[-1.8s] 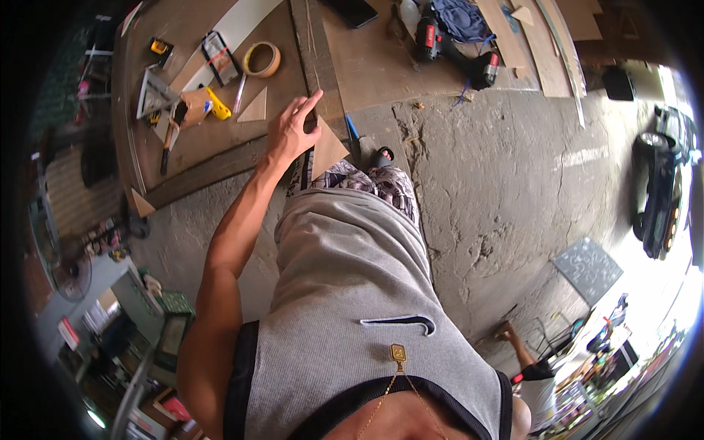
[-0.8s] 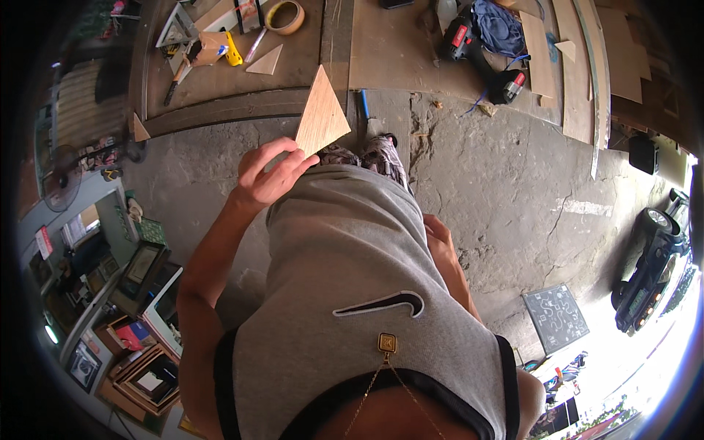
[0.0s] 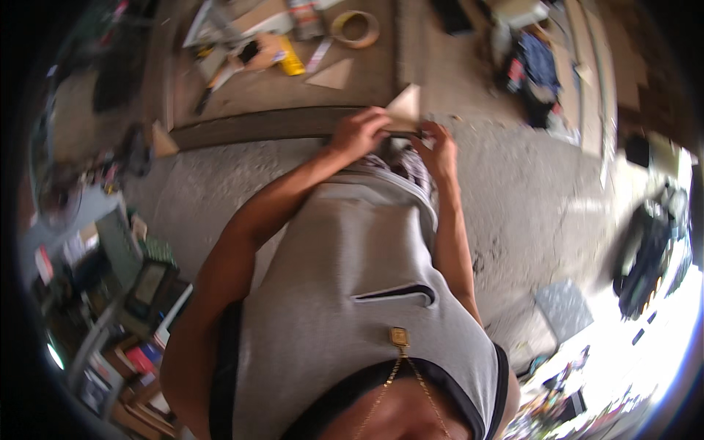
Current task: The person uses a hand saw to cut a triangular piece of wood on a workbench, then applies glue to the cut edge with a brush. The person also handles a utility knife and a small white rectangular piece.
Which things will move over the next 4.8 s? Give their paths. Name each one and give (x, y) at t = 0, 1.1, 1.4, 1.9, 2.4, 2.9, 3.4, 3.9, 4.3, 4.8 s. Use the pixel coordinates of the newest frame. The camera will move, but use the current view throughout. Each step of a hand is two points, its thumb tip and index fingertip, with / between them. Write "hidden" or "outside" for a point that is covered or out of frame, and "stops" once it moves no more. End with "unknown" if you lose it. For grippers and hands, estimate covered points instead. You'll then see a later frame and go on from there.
triangular plywood piece: (405, 107) (399, 117) (399, 122) (398, 116) (400, 119) (350, 102) (169, 119) (203, 31) outside outside
dark blue glue pouch: (305, 19) (305, 19) (305, 19) (305, 19) (305, 19) (305, 19) (325, 12) outside outside outside
left hand: (386, 134)/(385, 123) (376, 134)/(375, 117) (384, 139)/(378, 126) (378, 131)/(371, 116) (380, 141)/(375, 125) (351, 123)/(335, 90) (160, 132)/(154, 121) (174, 52)/(192, 19) (203, 24)/outside (314, 33)/outside
right hand: (414, 140)/(423, 125) (410, 143)/(411, 132) (414, 134)/(414, 125) (408, 141)/(409, 126) (410, 141)/(411, 128) (367, 104)/(365, 95) (313, 3)/outside outside outside outside

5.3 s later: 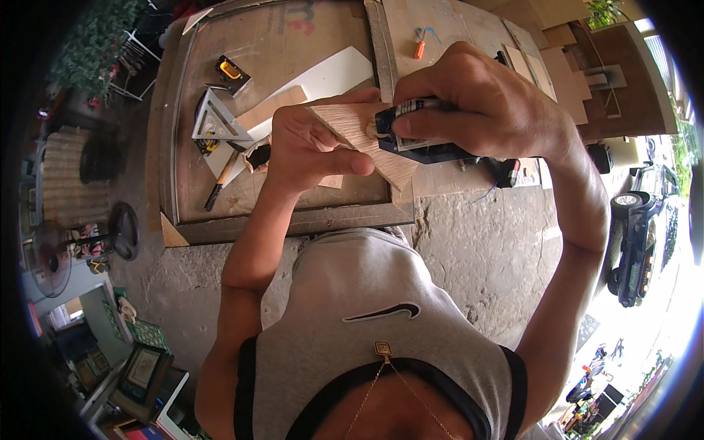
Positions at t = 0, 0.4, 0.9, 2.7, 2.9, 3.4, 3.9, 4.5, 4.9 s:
triangular plywood piece: (361, 132) (361, 128) (361, 131) (367, 132) (369, 132) (368, 135) (361, 101) (351, 96) (349, 97)
dark blue glue pouch: (420, 132) (424, 129) (437, 145) (430, 131) (434, 129) (434, 127) (443, 107) (439, 126) (453, 133)
left hand: (366, 173)/(369, 91) (360, 172)/(362, 86) (356, 176)/(353, 88) (344, 178)/(347, 86) (351, 181)/(354, 91) (342, 190)/(345, 93) (345, 152)/(318, 70) (356, 160)/(305, 78) (348, 158)/(298, 73)
right hand: (408, 131)/(395, 105) (403, 129)/(405, 105) (411, 125)/(412, 113) (433, 134)/(442, 129) (438, 131)/(449, 133) (440, 128)/(447, 133) (442, 114)/(458, 121) (432, 145)/(419, 104) (435, 140)/(423, 118)

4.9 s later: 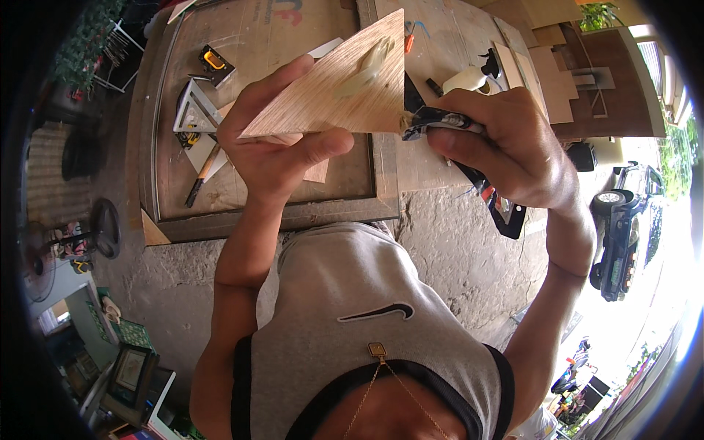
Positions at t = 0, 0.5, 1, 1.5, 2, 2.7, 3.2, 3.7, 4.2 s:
triangular plywood piece: (347, 90) (358, 97) (367, 103) (367, 117) (364, 114) (365, 110) (274, 95) (210, 151) (165, 170)
dark blue glue pouch: (456, 134) (445, 127) (432, 131) (442, 133) (455, 131) (577, 170) (446, 147) (389, 110) (393, 93)
left hand: (343, 156)/(292, 63) (350, 167)/(306, 69) (363, 176)/(317, 70) (367, 193)/(321, 81) (355, 191)/(310, 78) (319, 140)/(308, 60) (218, 116)/(231, 80) (174, 180)/(177, 152) (135, 196)/(140, 173)
right hand: (436, 140)/(423, 116) (441, 122)/(445, 127) (429, 130)/(444, 141) (423, 144)/(428, 145) (434, 129)/(452, 134) (459, 131)/(459, 116) (444, 108)/(443, 108) (405, 70)/(404, 72) (410, 68)/(410, 71)

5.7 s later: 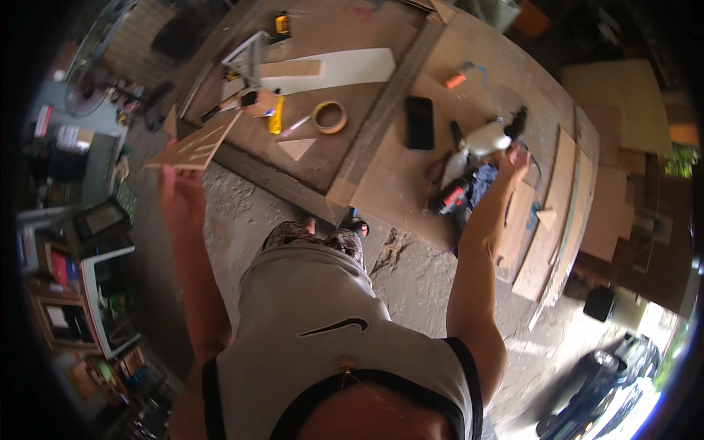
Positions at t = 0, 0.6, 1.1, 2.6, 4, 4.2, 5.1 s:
triangular plywood piece: (198, 147) (153, 108) (144, 99) (270, 142) (208, 119) (202, 100) (366, 166)
white card with red print: (454, 167) (454, 167) (454, 167) (454, 167) (391, 161) (403, 159) (418, 232)
left hand: (163, 166)/(173, 143) (125, 134)/(138, 107) (127, 113)/(139, 97) (232, 138)/(248, 122) (177, 129)/(191, 114) (174, 112)/(189, 96) (343, 162)/(344, 151)
right hand: (530, 152)/(524, 143) (360, 154)/(359, 152) (207, 161)/(213, 152) (450, 208)/(485, 192) (397, 177)/(398, 174) (406, 179)/(408, 176) (422, 253)/(423, 249)

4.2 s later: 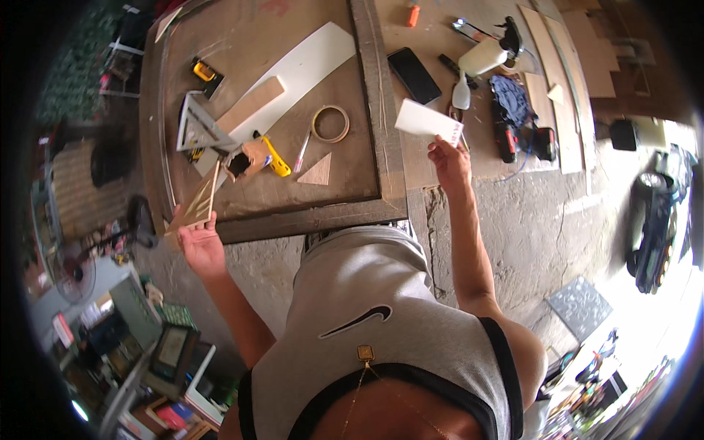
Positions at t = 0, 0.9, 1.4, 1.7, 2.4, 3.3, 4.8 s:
triangular plywood piece: (198, 206) (397, 147) stops
yellow utility knife: (274, 156) (274, 156) (274, 156) (274, 156) (463, 173) (576, 167) (566, 158)
white card with red print: (429, 122) (476, 178) (257, 203) (202, 235) (317, 149) (557, 134) (559, 135)
left hand: (177, 236)/(177, 208) (370, 156)/(357, 143) (249, 215)/(254, 207) (196, 249)/(201, 238) (310, 170)/(309, 147) (547, 138)/(549, 129) (545, 137)/(549, 128)
right hand: (440, 138)/(439, 134) (487, 193)/(484, 188) (305, 177)/(310, 167) (283, 160)/(282, 131) (469, 175)/(454, 166) (573, 163)/(570, 167) (564, 161)/(563, 160)

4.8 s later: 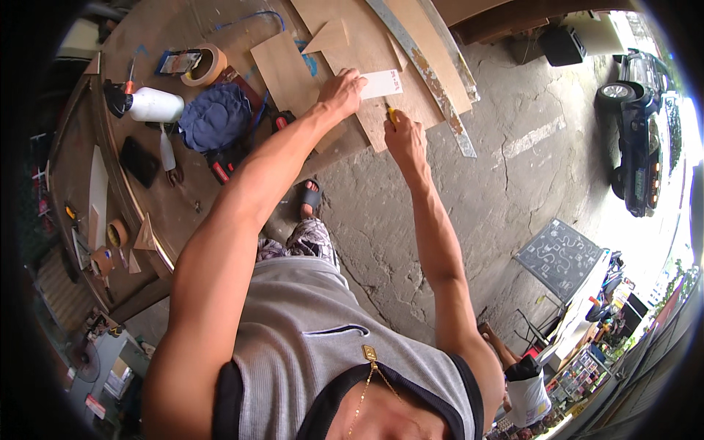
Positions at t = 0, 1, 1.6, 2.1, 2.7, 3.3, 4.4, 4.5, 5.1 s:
yellow utility knife: (393, 117) (401, 93) (420, 78) (366, 73) (365, 73) (363, 69) (402, 88) (401, 85) (341, 143)
white card with red print: (380, 84) (343, 89) (365, 71) (365, 69) (366, 71) (366, 70) (392, 84) (392, 84) (364, 71)
left hand: (357, 98)/(362, 82) (328, 82)/(321, 81) (344, 67)/(334, 51) (336, 95)/(344, 85) (341, 99)/(344, 94) (342, 97)/(345, 95) (345, 84)/(347, 69) (347, 83)/(348, 68) (280, 147)/(260, 120)
right hand: (392, 122)/(396, 119) (344, 90)/(350, 84) (414, 84)/(417, 79) (362, 82)/(372, 87) (363, 86)/(373, 90) (364, 84)/(373, 89) (407, 111)/(412, 100) (406, 109)/(412, 93) (365, 84)/(378, 70)

